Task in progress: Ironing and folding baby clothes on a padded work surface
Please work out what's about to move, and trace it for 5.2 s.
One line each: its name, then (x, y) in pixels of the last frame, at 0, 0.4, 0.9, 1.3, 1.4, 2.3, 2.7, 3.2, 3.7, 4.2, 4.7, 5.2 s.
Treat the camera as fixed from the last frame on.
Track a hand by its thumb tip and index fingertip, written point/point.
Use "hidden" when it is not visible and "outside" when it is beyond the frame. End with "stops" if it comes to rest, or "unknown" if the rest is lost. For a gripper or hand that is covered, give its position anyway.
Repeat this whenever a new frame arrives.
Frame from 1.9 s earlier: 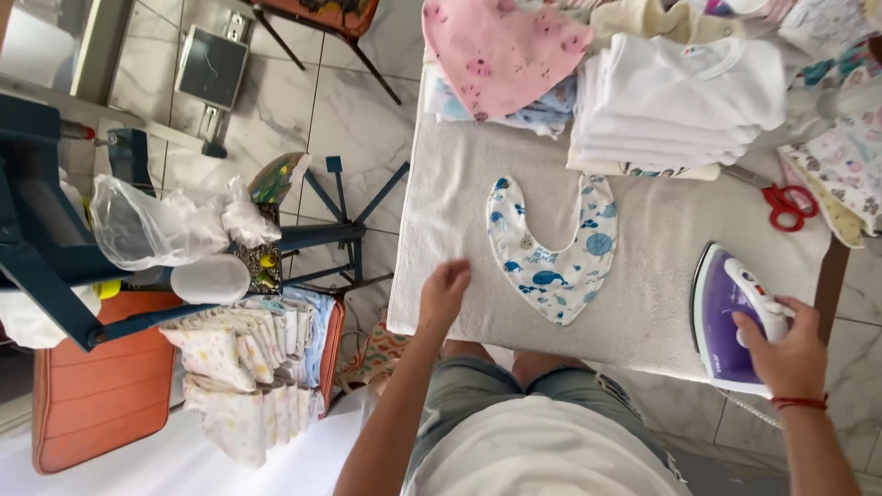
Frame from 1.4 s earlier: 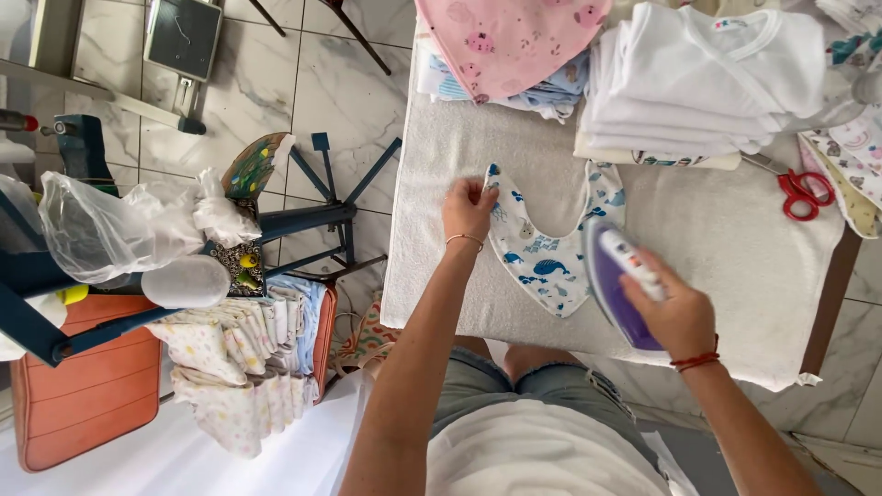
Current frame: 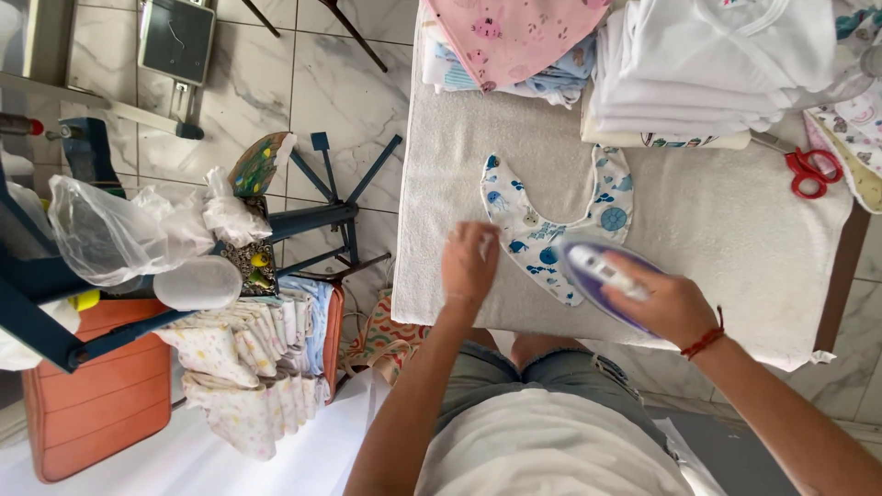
purple and white iron: (616, 285) (558, 267) (544, 257) (524, 215) (532, 229) (531, 223) (544, 233) (530, 223) (550, 237) (619, 278) (616, 283) (627, 262)
white bib with blue whales: (549, 251) (596, 231) (631, 203) stops
left hand: (495, 241)/(496, 236) (500, 167)/(489, 162) (440, 157)/(428, 153) (429, 171)/(426, 139) (428, 170)/(424, 139) (430, 170)/(429, 138) stops
right hand: (617, 296)/(613, 265) (551, 281)/(551, 245) (531, 264)/(541, 228) (512, 218)/(530, 186) (516, 230)/(532, 196) (513, 218)/(531, 183) (526, 228)/(544, 190) (514, 219)/(524, 183) (526, 248)/(530, 209) (614, 271)/(630, 245) (605, 272)/(626, 244) (618, 249)/(637, 220)

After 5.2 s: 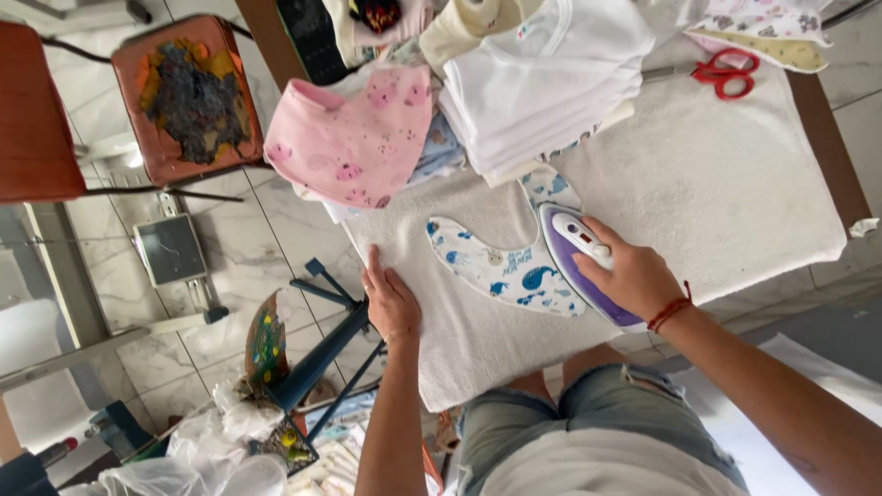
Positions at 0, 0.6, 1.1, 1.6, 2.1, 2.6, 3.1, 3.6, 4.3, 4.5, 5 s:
purple and white iron: (588, 266) (588, 261) (582, 248) (573, 233) (580, 225) (582, 265) (538, 285) (535, 257) (493, 266) (528, 271) (524, 274)
left hand: (386, 271)/(371, 246) (385, 269)/(370, 243) (389, 269)/(371, 246) (387, 270)/(372, 244) (388, 271)/(372, 246) (386, 273)/(371, 248) (385, 271)/(373, 245) (464, 298)/(465, 277) (451, 318)/(453, 295) stops
right hand: (572, 261)/(577, 221) (566, 257)/(577, 218) (561, 242)/(574, 205) (557, 219)/(568, 188) (560, 213)/(569, 179) (573, 278)/(554, 238) (524, 307)/(508, 271) (539, 274)/(515, 241) (493, 283)/(467, 248) (530, 288)/(503, 250) (522, 287)/(499, 249)

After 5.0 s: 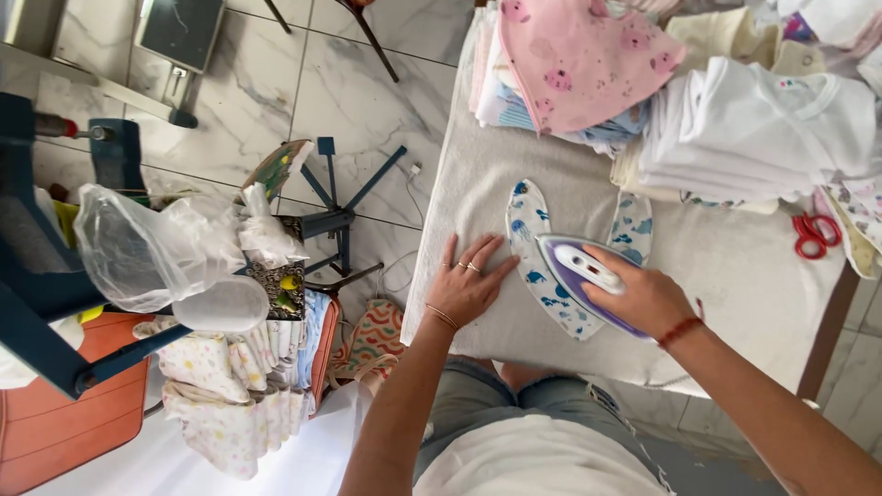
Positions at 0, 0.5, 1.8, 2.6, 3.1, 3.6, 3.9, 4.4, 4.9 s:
purple and white iron: (597, 282) (575, 275) (554, 259) (538, 265) (663, 288) (737, 300) stops
white bib with blue whales: (558, 293) (558, 293) (558, 293) (558, 293) (558, 293) (558, 293) (579, 286) (608, 302) (634, 353)
left hand: (499, 277)/(517, 261) (498, 278)/(518, 260) (476, 268)/(479, 229) (482, 269)/(485, 233) (481, 269)/(486, 233) (509, 213)/(495, 202) (531, 209)/(514, 204) (579, 278)/(567, 272) (614, 323)/(603, 318)
right hand: (586, 291)/(584, 249) (560, 279)/(567, 237) (544, 240)/(566, 215) (530, 258)/(540, 222) (662, 276)/(682, 248) (754, 275)/(817, 238) (614, 209)/(635, 212) (631, 217)/(656, 210) (668, 355)/(663, 339)

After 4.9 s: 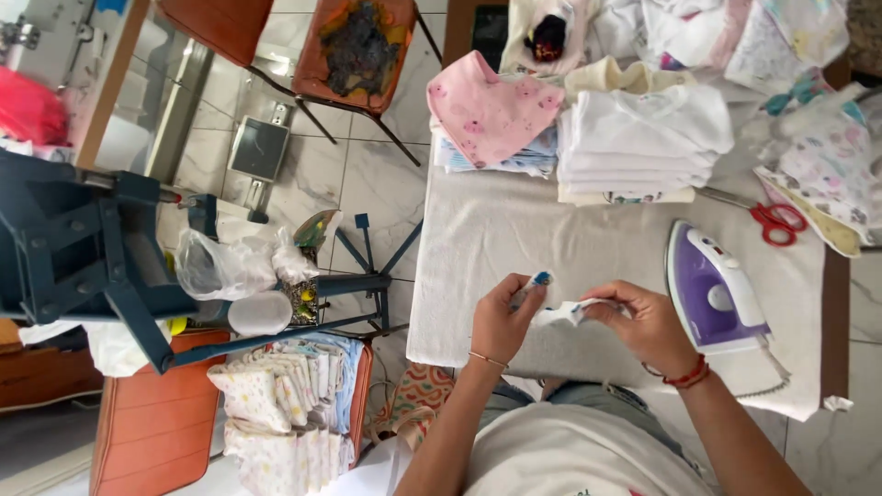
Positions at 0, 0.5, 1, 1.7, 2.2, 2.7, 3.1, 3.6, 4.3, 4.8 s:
white bib with blue whales: (558, 310) (609, 336) (613, 327) (621, 341) (578, 341) (529, 127) (491, 111) stops
pastel pink and yellow bib: (808, 28) (808, 28) (808, 28) (808, 28) (808, 28) (808, 28) (808, 28) outside (610, 314) (609, 336)
left hand: (545, 292)/(541, 292) (581, 331)/(586, 323) (589, 330)/(584, 321) (599, 344)/(589, 334) (540, 276)/(559, 295) (460, 112)/(456, 85) (468, 131)/(461, 95) (556, 227)/(569, 218) (613, 264)/(644, 259) (597, 335)/(581, 335)
right hand: (587, 309)/(581, 297) (597, 329)/(593, 310) (601, 327)/(605, 321) (631, 336)/(632, 329) (666, 314)/(622, 268) (588, 115)/(601, 39) (625, 68)/(613, 44) outside (649, 306)/(651, 257) (613, 324)/(647, 319)

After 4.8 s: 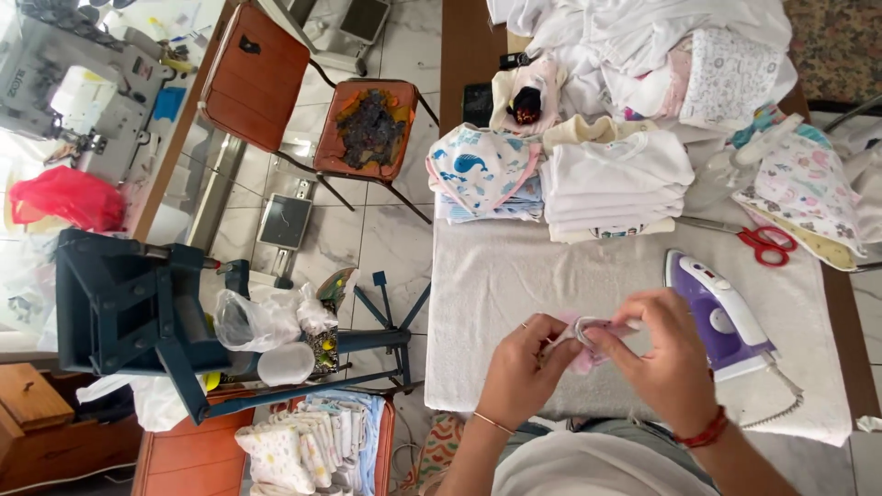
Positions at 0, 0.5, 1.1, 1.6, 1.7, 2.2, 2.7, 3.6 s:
pastel pink and yellow bib: (586, 342) (605, 398) (577, 351) (552, 311) (557, 315) (565, 336) stops
clear spray bottle: (755, 147) (755, 147) (755, 147) (755, 147) (755, 147) (755, 147) (756, 313) hidden
left hand: (576, 342)/(564, 345) (562, 368)/(594, 380) (504, 337)/(506, 351) (528, 327)/(523, 325) (555, 342)/(548, 345) (553, 378)/(552, 386) (451, 335)/(448, 350) (451, 336)/(446, 351)
right hand: (589, 332)/(617, 324) (637, 367)/(633, 392) (671, 307)/(665, 345) (600, 299)/(609, 296) (589, 300)/(599, 303) (733, 158)/(787, 134) (715, 318)/(718, 315) unknown

